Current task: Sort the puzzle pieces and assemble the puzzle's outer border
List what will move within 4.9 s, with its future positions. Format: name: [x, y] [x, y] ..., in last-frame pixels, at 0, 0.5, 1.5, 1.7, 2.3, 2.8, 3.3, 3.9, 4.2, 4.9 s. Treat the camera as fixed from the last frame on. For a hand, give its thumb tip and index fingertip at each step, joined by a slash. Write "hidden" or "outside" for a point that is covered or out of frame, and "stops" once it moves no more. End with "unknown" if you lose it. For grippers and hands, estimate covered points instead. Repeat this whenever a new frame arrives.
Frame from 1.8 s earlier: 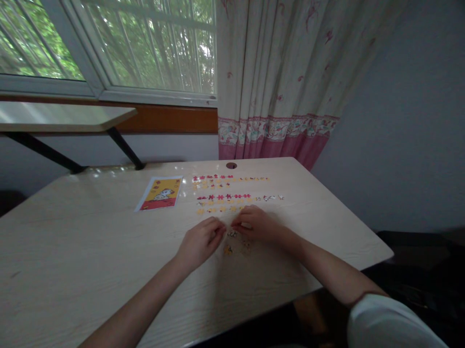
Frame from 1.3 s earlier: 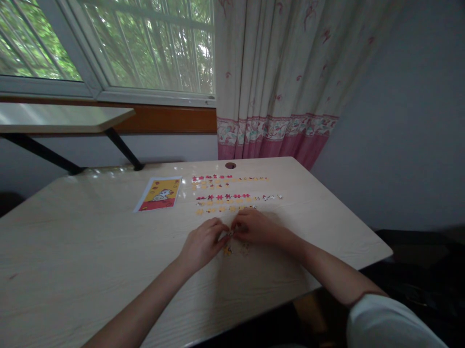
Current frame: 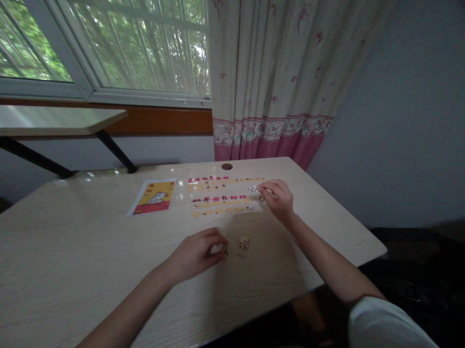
white patterned puzzle piece: [254, 189] [254, 190] [259, 206] stops
yellow and white puzzle piece: [225, 252] [226, 252] [225, 252] [224, 252] [224, 230] [240, 205] [245, 199] [270, 203] stops
left hand: [223, 254]/[228, 248] [224, 252]/[226, 252] [222, 252]/[224, 251] [222, 251]/[224, 252] [224, 232]/[223, 228] [225, 232]/[225, 228] [223, 236]/[225, 236] [240, 263]/[254, 246] [239, 261]/[248, 250] [224, 244]/[229, 247]
right hand: [261, 188]/[258, 188] [261, 188]/[258, 189] [267, 205]/[265, 208] [267, 204]/[266, 206] [228, 231]/[229, 230] [245, 206]/[244, 207] [252, 201]/[250, 200] [275, 201]/[274, 204] [276, 205]/[273, 207] [238, 226]/[239, 226]

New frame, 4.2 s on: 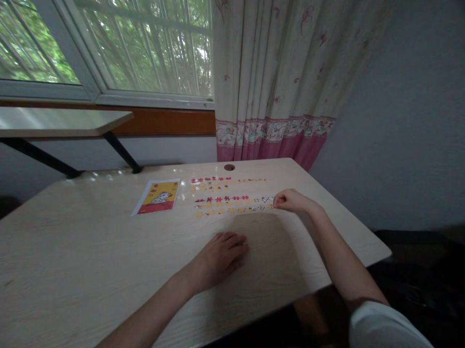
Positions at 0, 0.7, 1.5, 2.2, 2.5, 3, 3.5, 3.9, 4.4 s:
red puzzle piece: hidden hidden [223, 233] [222, 227] [223, 229] [223, 225] [240, 205] [251, 194] [240, 184]
left hand: [241, 261]/[250, 251] [227, 245]/[232, 247] [226, 226]/[226, 223] [223, 224]/[220, 219] [224, 224]/[220, 219] [224, 224]/[222, 219] [227, 229]/[226, 224] [225, 238]/[229, 237] [227, 241]/[232, 240]
right hand: [278, 206]/[275, 208] [241, 227]/[241, 227] [230, 231]/[228, 229] [227, 230]/[229, 225] [224, 233]/[229, 225] [227, 230]/[230, 225] [242, 210]/[243, 205] [253, 198]/[253, 193] [240, 187]/[242, 185]

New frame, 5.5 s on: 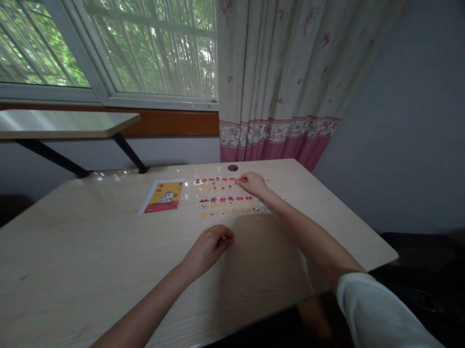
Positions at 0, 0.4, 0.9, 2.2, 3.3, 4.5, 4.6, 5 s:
red puzzle piece: hidden hidden hidden [229, 229] [263, 189] [245, 178] stops
left hand: [228, 240]/[234, 240] [227, 241]/[233, 241] [228, 240]/[233, 241] [228, 226]/[227, 220] [228, 237]/[230, 236] [229, 239]/[230, 241] [228, 238]/[230, 240] [225, 236]/[225, 238]
right hand: [239, 182]/[239, 180] [239, 178]/[241, 178] [242, 177]/[241, 175] [234, 228]/[233, 227] [268, 189]/[266, 189] [249, 175]/[249, 176] [249, 174]/[248, 176] [234, 226]/[230, 225]

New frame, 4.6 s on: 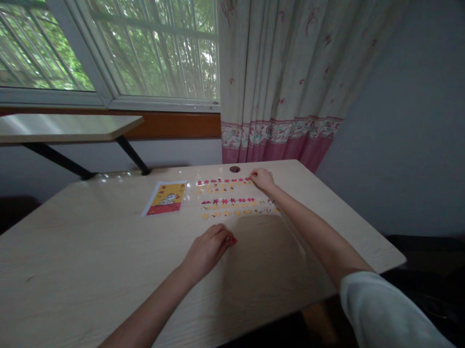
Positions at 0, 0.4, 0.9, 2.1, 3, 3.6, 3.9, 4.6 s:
red puzzle piece: [232, 242] [228, 238] [229, 230] [254, 184] [255, 179] stops
left hand: [230, 240]/[232, 242] [228, 238]/[228, 240] [228, 229]/[227, 228] [222, 235]/[226, 235] [223, 235]/[227, 235] [155, 200]/[157, 199] [154, 194]/[154, 188] [156, 196]/[158, 189]
right hand: [251, 175]/[251, 177] [237, 227]/[232, 226] [233, 231]/[234, 231] [258, 185]/[257, 185] [259, 178]/[259, 178] [253, 228]/[251, 229] [251, 235]/[248, 236] [253, 234]/[250, 235]

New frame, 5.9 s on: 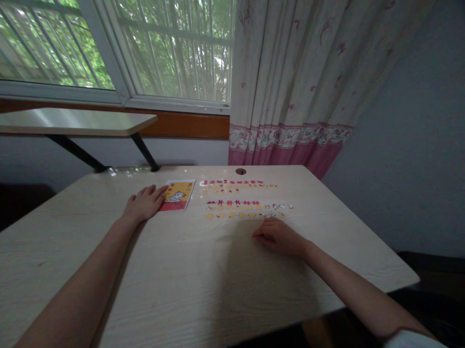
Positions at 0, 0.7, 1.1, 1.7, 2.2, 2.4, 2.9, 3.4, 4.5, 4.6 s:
yellow puzzle piece with dark red mark: hidden [259, 186] [259, 186] [261, 185] [235, 220] [231, 227] [227, 233] [230, 226] [234, 224] [234, 225]
left hand: [164, 194]/[165, 186] [152, 186]/[154, 185] [209, 214]/[211, 216] [222, 235]/[223, 238] [228, 229]/[227, 225] [229, 229]/[227, 225] [228, 228]/[221, 226] [228, 229]/[226, 224] stops
right hand: [257, 238]/[253, 240] [259, 227]/[256, 228] [263, 187]/[262, 187] [261, 187]/[260, 185] [236, 223]/[237, 220] [231, 229]/[231, 227] [232, 232]/[231, 232] [234, 228]/[234, 229] [238, 226]/[237, 222] [238, 227]/[237, 223]

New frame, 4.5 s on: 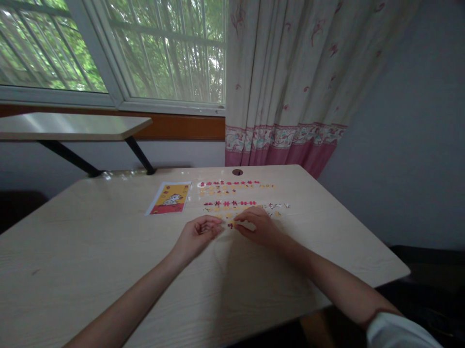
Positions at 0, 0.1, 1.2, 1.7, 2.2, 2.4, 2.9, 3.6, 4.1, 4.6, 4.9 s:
yellow puzzle piece with dark red mark: [231, 225] [231, 225] [228, 230] [226, 232] [230, 230] [245, 231] [250, 230] [251, 231] [251, 231] [251, 231] hidden
yellow puzzle piece with red spot: [247, 187] [247, 187] [247, 187] [247, 187] [247, 187] [247, 187] [247, 187] [247, 187] [247, 186] [244, 190] [237, 225]
left hand: [222, 230]/[221, 224] [223, 230]/[221, 224] [226, 233]/[225, 227] [225, 231]/[221, 227] [222, 228]/[219, 227] [216, 229]/[217, 230] [213, 232]/[216, 234] [213, 233]/[216, 234] [214, 233]/[217, 234] [216, 233]/[218, 233] [224, 232]/[224, 234]
right hand: [236, 227]/[235, 223] [236, 228]/[234, 224] [231, 232]/[230, 226] [230, 235]/[228, 229] [235, 232]/[234, 227] [248, 232]/[249, 229] [252, 232]/[250, 230] [254, 212]/[252, 211] [248, 188]/[247, 187] [247, 192]/[244, 189] [238, 226]/[242, 223]

